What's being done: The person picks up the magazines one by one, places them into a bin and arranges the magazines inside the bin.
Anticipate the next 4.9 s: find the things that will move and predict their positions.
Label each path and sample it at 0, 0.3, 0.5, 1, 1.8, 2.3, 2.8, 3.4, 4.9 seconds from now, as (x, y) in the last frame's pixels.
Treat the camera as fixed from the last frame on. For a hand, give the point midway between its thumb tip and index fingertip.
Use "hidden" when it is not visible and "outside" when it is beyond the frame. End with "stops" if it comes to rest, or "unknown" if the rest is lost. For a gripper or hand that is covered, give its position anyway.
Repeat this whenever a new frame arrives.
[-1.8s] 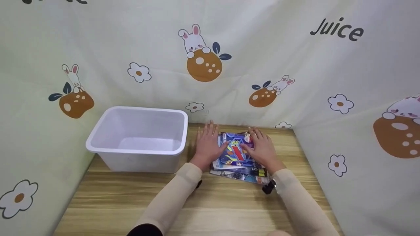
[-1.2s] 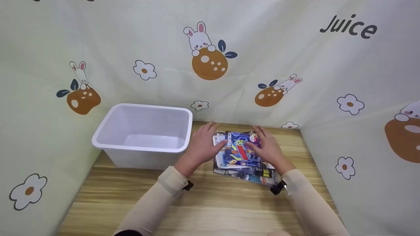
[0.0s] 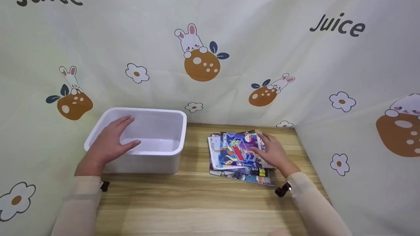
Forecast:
left hand: (136, 132) (120, 132) (112, 133) (105, 135) (104, 135) unknown
right hand: (251, 143) (255, 144) (258, 144) (265, 146) (262, 149) (261, 149) (263, 148) (264, 146) (254, 152)

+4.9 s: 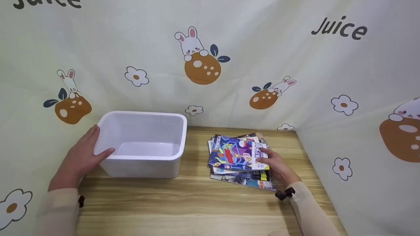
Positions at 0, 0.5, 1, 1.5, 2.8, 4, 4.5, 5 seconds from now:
blue and purple cartoon magazine: (239, 153) (238, 151) (235, 143) (226, 131) (186, 126) (152, 131) (147, 134) (143, 136)
right hand: (255, 156) (255, 152) (254, 145) (248, 133) (208, 124) (172, 123) (163, 125) (155, 126)

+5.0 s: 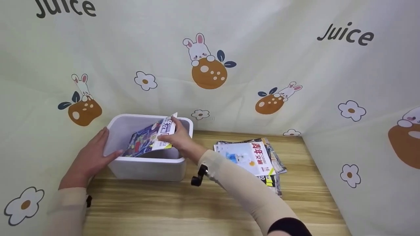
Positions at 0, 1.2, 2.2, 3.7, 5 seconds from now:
blue and purple cartoon magazine: (150, 138) (152, 145) (156, 152) stops
right hand: (162, 129) (158, 139) (204, 136) (259, 157) (259, 156)

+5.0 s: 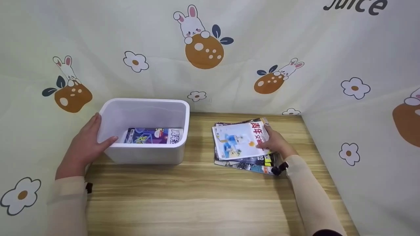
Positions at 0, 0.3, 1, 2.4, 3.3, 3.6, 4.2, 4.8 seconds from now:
white magazine with red title: (241, 140) (242, 140) (243, 140) (243, 131) (236, 118) (227, 116) (203, 116) (189, 115)
right hand: (257, 137) (259, 137) (261, 136) (260, 131) (256, 120) (249, 117) (225, 115) (209, 112)

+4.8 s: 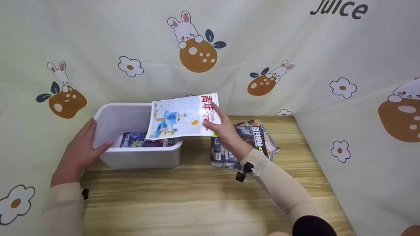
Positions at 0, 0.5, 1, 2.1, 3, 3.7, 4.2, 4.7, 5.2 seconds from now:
white magazine with red title: (184, 117) (172, 119) (159, 122) (142, 124) (144, 130) (149, 139) stops
right hand: (204, 115) (193, 115) (178, 117) (160, 117) (154, 120) (155, 120) (166, 120) (212, 128) (247, 138)

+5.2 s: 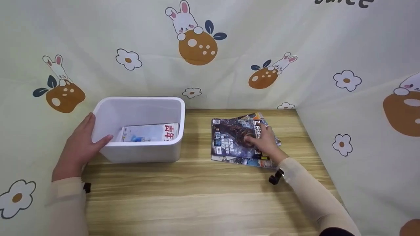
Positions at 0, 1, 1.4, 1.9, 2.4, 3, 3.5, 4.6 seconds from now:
dark magazine with orange ring design: (239, 138) (239, 138) (238, 138) (239, 138) (241, 139) (241, 137) (238, 132) (223, 116)
right hand: (248, 132) (253, 137) (254, 137) (255, 137) (259, 138) (257, 137) (256, 131) (244, 116)

